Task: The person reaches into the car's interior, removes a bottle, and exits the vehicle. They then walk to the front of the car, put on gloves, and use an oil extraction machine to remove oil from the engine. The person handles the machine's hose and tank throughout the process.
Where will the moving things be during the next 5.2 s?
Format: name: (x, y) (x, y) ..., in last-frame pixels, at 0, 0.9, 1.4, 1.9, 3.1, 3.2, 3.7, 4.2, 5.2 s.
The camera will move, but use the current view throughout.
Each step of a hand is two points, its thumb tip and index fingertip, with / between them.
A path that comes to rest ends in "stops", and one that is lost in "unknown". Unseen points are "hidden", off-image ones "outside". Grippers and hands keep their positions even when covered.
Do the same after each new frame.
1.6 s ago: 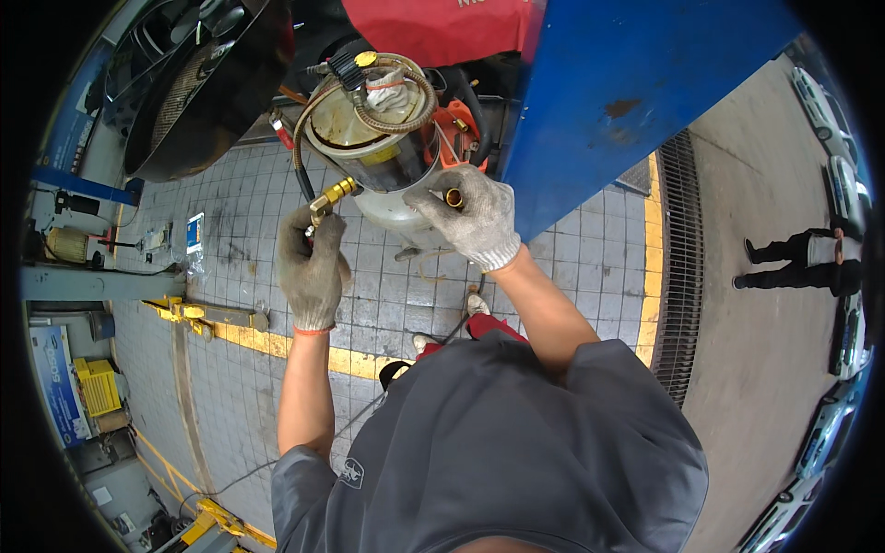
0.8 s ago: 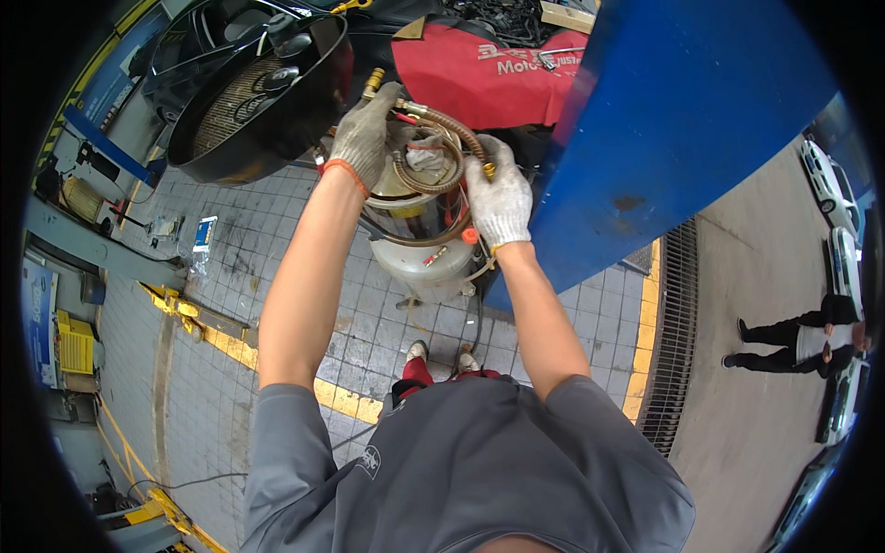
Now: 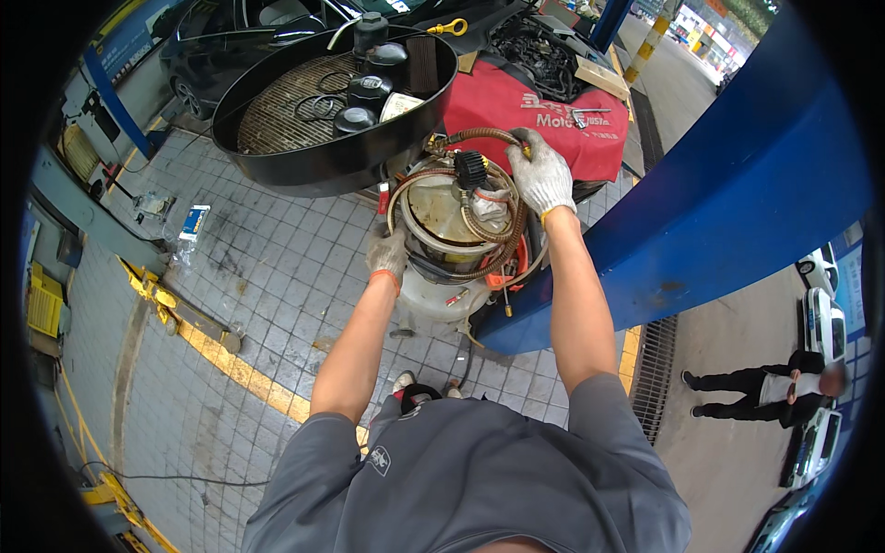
brown braided suction hose: (463, 147) (471, 150) (478, 154) (487, 186) (466, 206) stops
thin suction tube with brass fitting: (523, 274) (531, 299) (531, 304) (515, 281) (656, 401) (639, 450) (674, 452) (695, 398) (674, 290)
left hand: (401, 221)/(392, 227) (414, 200)/(409, 178) (428, 194)/(419, 182) (409, 210)/(396, 210) (359, 214)/(376, 209) (356, 209)/(374, 205) (348, 195)/(364, 192) (452, 333)/(448, 333) (617, 243)/(617, 246)
right hand: (513, 146)/(517, 134) (486, 145)/(475, 133) (480, 151)/(467, 142) (484, 154)/(483, 147) (666, 374)/(670, 348) (679, 389)/(681, 362) (738, 420)/(738, 403) (765, 383)/(764, 369) (747, 283)/(732, 270)

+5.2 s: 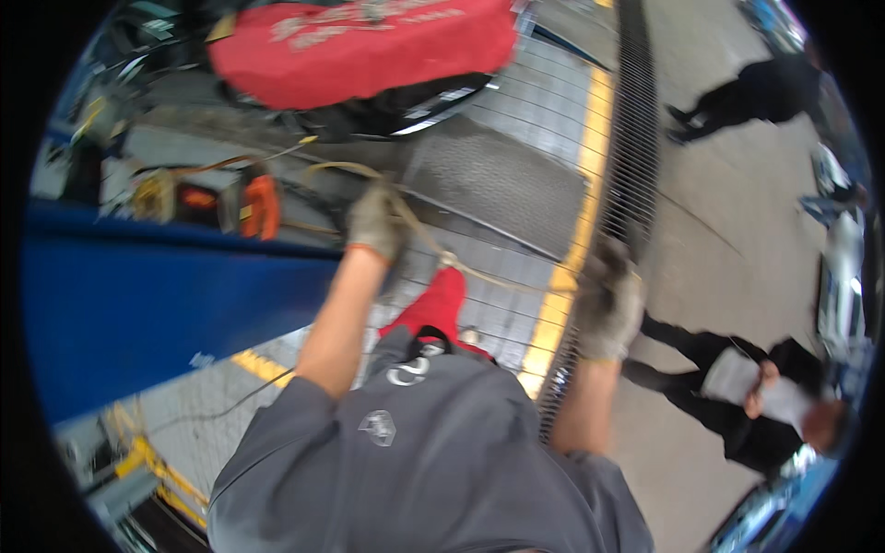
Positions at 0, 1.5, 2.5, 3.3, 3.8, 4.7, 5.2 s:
thin suction tube with brass fitting: (449, 260) (331, 66) (302, 75) (286, 63) (285, 58) (286, 58) (268, 52)
left hand: (382, 179)/(394, 181) (272, 109)/(282, 112) (270, 115)/(281, 115) (261, 107)/(272, 105) (260, 113)/(270, 109) (274, 106)/(282, 101) (256, 126)/(264, 120)
right hand: (645, 271)/(628, 225) (411, 21)/(405, 34) (372, 4)/(373, 16) outside outside outside outside

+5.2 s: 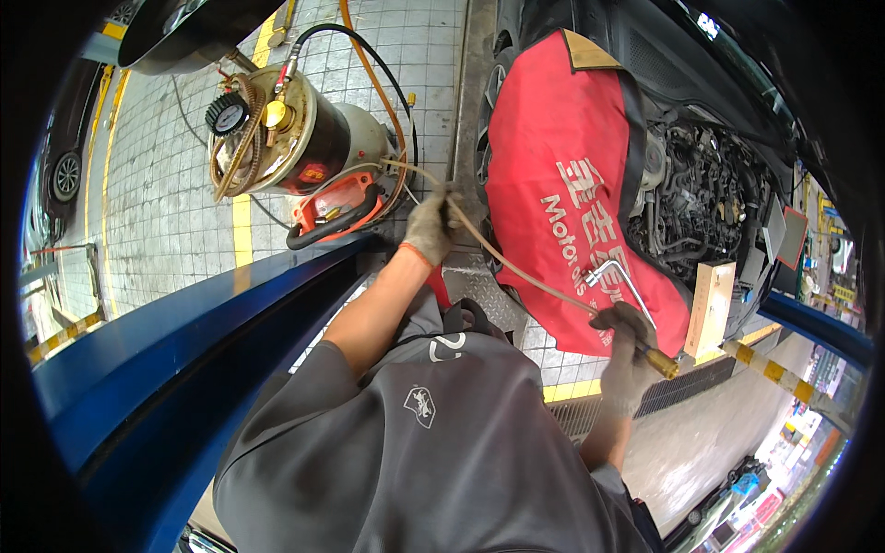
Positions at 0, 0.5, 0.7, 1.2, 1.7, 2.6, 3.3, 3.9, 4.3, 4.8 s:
thin suction tube with brass fitting: (509, 267) (398, 214) (377, 214) (352, 165) (367, 162) (398, 186) (386, 185) (376, 184) stops
black air hose with metal coupler: (384, 66) (384, 66) (384, 66) (384, 66) (384, 66) (362, 48) (327, 94) (301, 113) (303, 122) (307, 121)
left hand: (442, 185)/(453, 189) (380, 148)/(384, 154) (377, 156)/(383, 161) (332, 169)/(342, 183) (354, 160)/(373, 171) (393, 137)/(378, 125) (317, 87)/(304, 86) (299, 124)/(279, 112) (292, 139)/(271, 153) (299, 144)/(286, 151)
right hand: (614, 326)/(613, 306) (453, 244)/(442, 236) (429, 237)/(421, 227) (377, 195)/(371, 183) (388, 193)/(387, 186) (390, 110)/(401, 92) (311, 78)/(300, 65) (300, 96)/(285, 83) (298, 102)/(285, 98) (299, 104)/(291, 105)

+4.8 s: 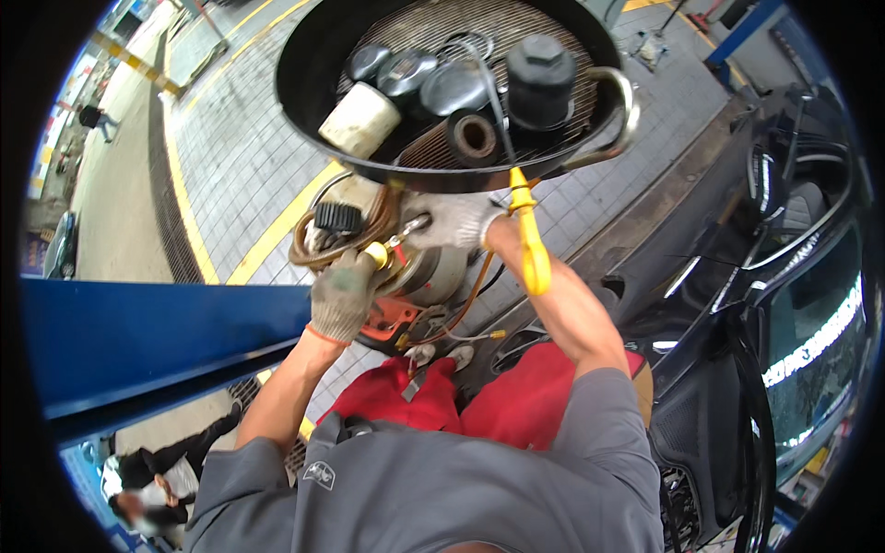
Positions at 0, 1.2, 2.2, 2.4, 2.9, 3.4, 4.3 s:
oil extraction machine: (401, 263) (401, 263) (417, 215) (425, 187) (449, 143) (453, 126) (450, 133)
black air hose with metal coupler: (418, 223) (574, 274) (566, 318) (559, 321) (533, 316) (466, 294) (381, 262)
left hand: (381, 276)/(367, 271) (379, 353)/(371, 326) (405, 303)/(412, 299) (420, 270)/(429, 266) (463, 204)/(466, 205) (472, 191)/(471, 176) (382, 322)/(376, 303)
right hand: (411, 245)/(409, 223) (548, 268)/(551, 266) (542, 307)/(543, 303) (539, 308)/(540, 304) (514, 299)/(519, 297) (446, 288)/(462, 281) (351, 266)/(363, 262)

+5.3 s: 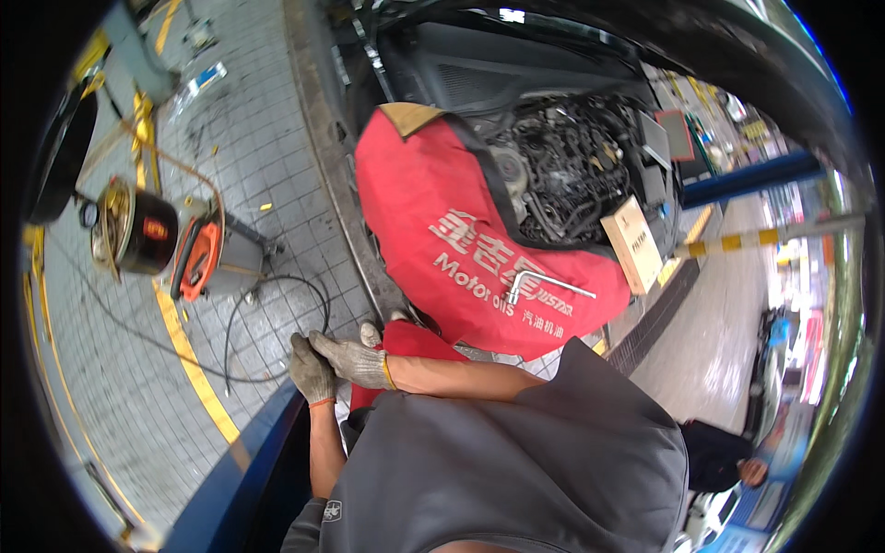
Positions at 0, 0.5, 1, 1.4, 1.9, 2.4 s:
left hand: (300, 334)/(309, 347) (291, 288)/(305, 309) (342, 301)/(339, 301) (464, 335)/(473, 323) (556, 384)/(552, 341) (512, 396)/(523, 378)
right hand: (318, 332)/(301, 347) (360, 347)/(327, 330) (401, 351)/(374, 331) (474, 336)/(462, 316) (531, 324)/(525, 310) (550, 331)/(547, 315)

